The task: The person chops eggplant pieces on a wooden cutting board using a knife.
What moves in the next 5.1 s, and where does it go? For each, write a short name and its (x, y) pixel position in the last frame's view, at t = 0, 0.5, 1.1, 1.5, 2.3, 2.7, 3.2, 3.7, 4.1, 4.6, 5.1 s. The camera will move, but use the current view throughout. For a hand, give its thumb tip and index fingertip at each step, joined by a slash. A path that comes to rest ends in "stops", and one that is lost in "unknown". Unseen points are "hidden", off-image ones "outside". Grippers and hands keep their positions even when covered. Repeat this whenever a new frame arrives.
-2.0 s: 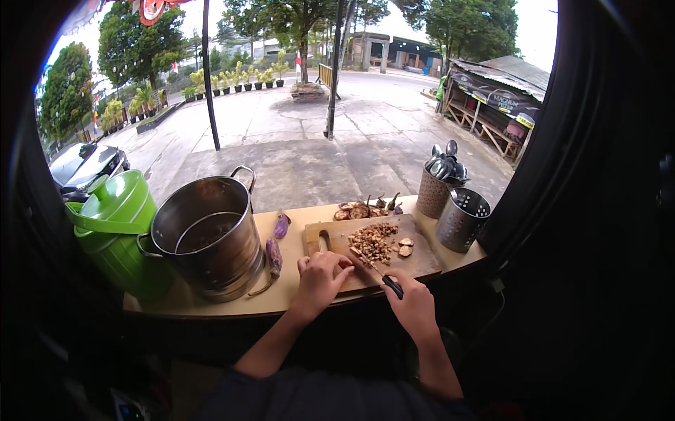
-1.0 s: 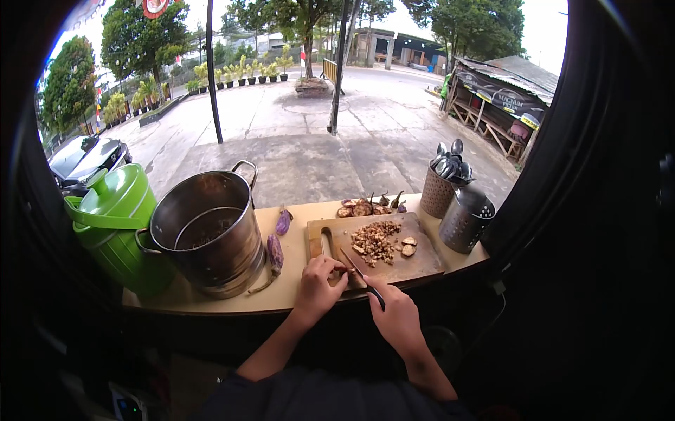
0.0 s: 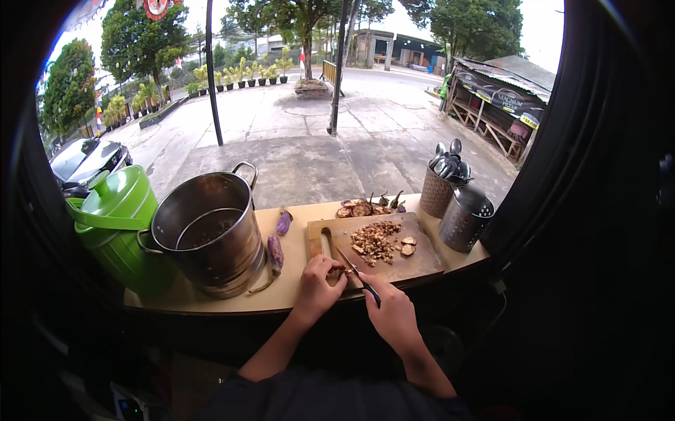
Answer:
black-handled kitchen knife: (360, 277) (356, 277) (352, 272) (353, 274) (355, 274) (351, 272) (373, 269) (388, 270) (401, 277) (380, 295) (396, 283)
eggplant piece cut into strips: (342, 269) (341, 271) (340, 270) (340, 270) (340, 270) (340, 271) (350, 271) (352, 269) (353, 268) (353, 268) (353, 261)
left hand: (343, 275)/(339, 269) (343, 274)/(339, 270) (342, 274)/(340, 269) (341, 274)/(338, 269) (342, 274)/(338, 268) (342, 273)/(338, 270) (346, 268)/(347, 260) (366, 262)/(378, 255) (359, 241)/(372, 238) (351, 248)/(353, 246) (346, 259)/(346, 256)
right hand: (366, 292)/(363, 273) (363, 290)/(360, 272) (359, 289)/(357, 272) (359, 290)/(358, 273) (361, 289)/(360, 272) (356, 286)/(355, 271) (375, 281)/(384, 268) (392, 280)/(406, 273) (405, 286)/(417, 278) (390, 309)/(397, 297) (402, 294)/(410, 284)

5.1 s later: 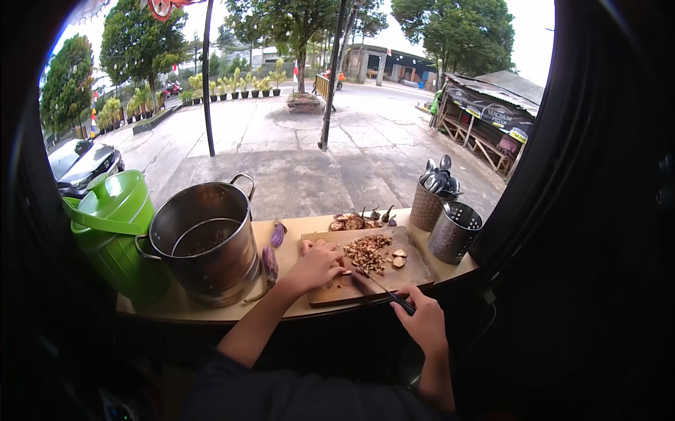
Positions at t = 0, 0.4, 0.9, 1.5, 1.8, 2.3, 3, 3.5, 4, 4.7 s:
black-handled kitchen knife: (388, 293) (385, 299) (386, 294) (371, 306) (386, 295) (378, 296) (369, 294) (369, 293) (369, 283) (359, 279)
left hand: (339, 270)/(339, 268) (349, 263)/(351, 262) (352, 265)/(347, 261) (342, 269)/(334, 267) (348, 278)/(340, 273) (349, 277)/(344, 272) (345, 276)/(342, 272) stops
right hand: (394, 303)/(402, 294) (392, 311)/(400, 302) (391, 307)/(400, 299) (378, 320)/(385, 307) (390, 305)/(399, 298) (383, 307)/(390, 301) (374, 307)/(374, 294) (375, 306)/(376, 293) (374, 296)/(375, 282) (363, 291)/(365, 278)

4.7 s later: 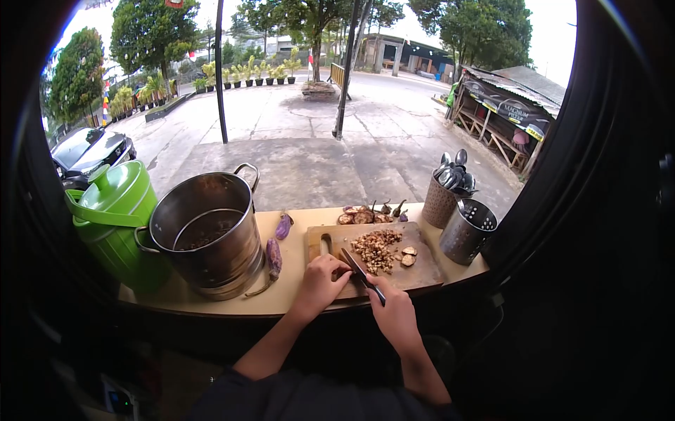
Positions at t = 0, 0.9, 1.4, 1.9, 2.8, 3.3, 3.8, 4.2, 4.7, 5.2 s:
black-handled kitchen knife: (365, 278) (365, 278) (360, 280) (364, 284) (381, 279) (411, 278) (410, 281) (436, 269) (444, 271) (446, 285)
left hand: (349, 274)/(346, 270) (346, 275)/(343, 270) (345, 275)/(342, 271) (344, 275)/(341, 270) (367, 273)/(375, 268) (371, 263)/(374, 252) (374, 269)/(378, 263) (372, 256)/(376, 251) (395, 255)/(394, 251) (399, 250)/(394, 244)
right hand: (369, 291)/(371, 277) (369, 291)/(371, 278) (366, 294)/(367, 281) (369, 298)/(370, 285) (384, 287)/(398, 280) (414, 289)/(426, 278) (413, 291)/(422, 281) (437, 278)/(445, 271) (445, 280)/(450, 274) (448, 300)/(455, 293)

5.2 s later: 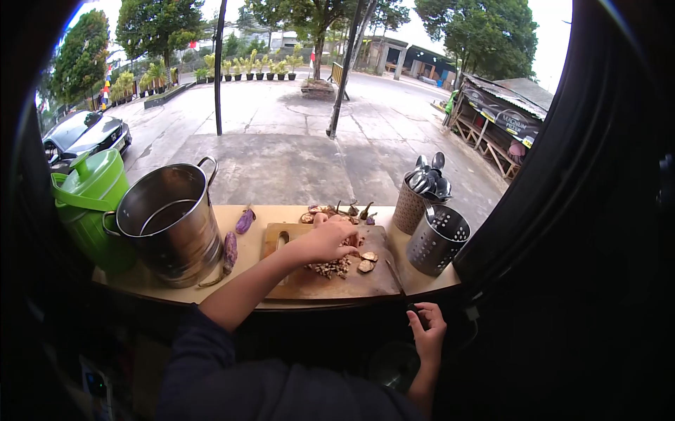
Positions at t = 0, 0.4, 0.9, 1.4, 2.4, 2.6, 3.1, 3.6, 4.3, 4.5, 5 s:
black-handled kitchen knife: (406, 296) (332, 298) (348, 284) (339, 299) (354, 300) (355, 301) (341, 300) (334, 299) (339, 295) (345, 291) (346, 292)
small eggplant slice: (353, 243) (310, 243) (307, 278) (304, 285) (308, 276) (308, 276) (306, 275) (302, 275) (304, 272) stops
left hand: (356, 255)/(351, 248) (312, 250)/(315, 241) (304, 280)/(307, 276) (306, 293)/(302, 281) (302, 278)/(304, 271) (305, 279)/(304, 273) (307, 281)/(300, 274) (305, 282)/(301, 277) (305, 280)/(299, 272) stops
right hand: (408, 312)/(416, 306) (341, 311)/(344, 296) (354, 297)/(358, 284) (350, 314)/(347, 299) (365, 316)/(362, 300) (366, 318)/(364, 303) (350, 315)/(349, 299) (344, 313)/(344, 300) (349, 307)/(348, 294) (352, 306)/(351, 292) (354, 305)/(353, 290)

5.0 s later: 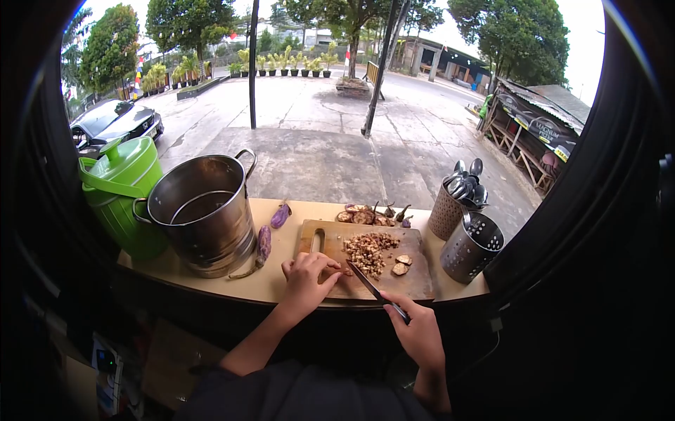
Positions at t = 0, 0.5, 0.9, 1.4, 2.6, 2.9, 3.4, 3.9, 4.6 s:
black-handled kitchen knife: (380, 294) (375, 295) (378, 292) (389, 295) (436, 304) (374, 309) (384, 275) (389, 286) (384, 292)
round eggplant slice: hidden hidden hidden hidden (394, 257) (345, 245) (333, 264) (347, 272) (342, 270)
left hand: (339, 275)/(335, 269) (343, 272)/(340, 271) (343, 272)/(340, 270) (357, 277)/(364, 269) (392, 261)/(389, 259) (338, 246)/(336, 240) (340, 267)/(336, 264) (341, 275)/(336, 268) (341, 276)/(334, 271)
right hand: (386, 307)/(386, 293) (382, 306)/(381, 294) (386, 303)/(385, 291) (392, 306)/(398, 286) (439, 326)/(445, 313) (382, 325)/(385, 306) (391, 285)/(396, 275) (396, 299)/(400, 285) (391, 306)/(396, 291)

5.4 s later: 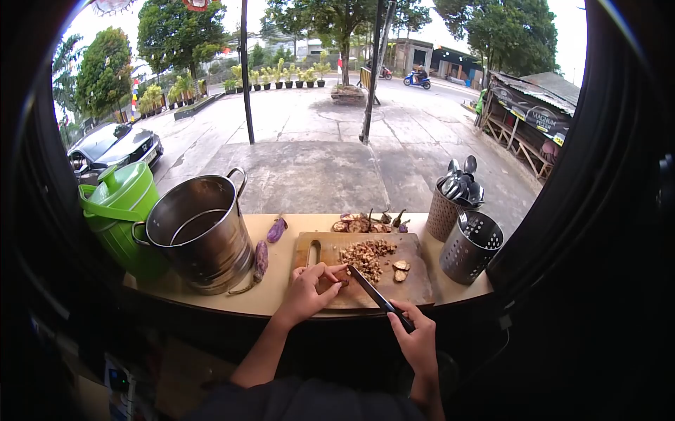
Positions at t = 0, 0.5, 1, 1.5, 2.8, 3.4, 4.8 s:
black-handled kitchen knife: (383, 301) (387, 301) (376, 306) (369, 314) (361, 310) (370, 304) (362, 307)
left hand: (338, 288)/(331, 282) (339, 286)/(333, 281) (343, 287)/(338, 279) (344, 296)/(341, 292) (341, 297)/(339, 292) (341, 296)/(339, 291) (338, 294)/(334, 289)
right hand: (390, 315)/(394, 301) (394, 314)/(399, 300) (383, 322)/(387, 305) (373, 330)/(373, 314) (366, 325)/(365, 308) (375, 318)/(377, 303) (368, 321)/(371, 306)

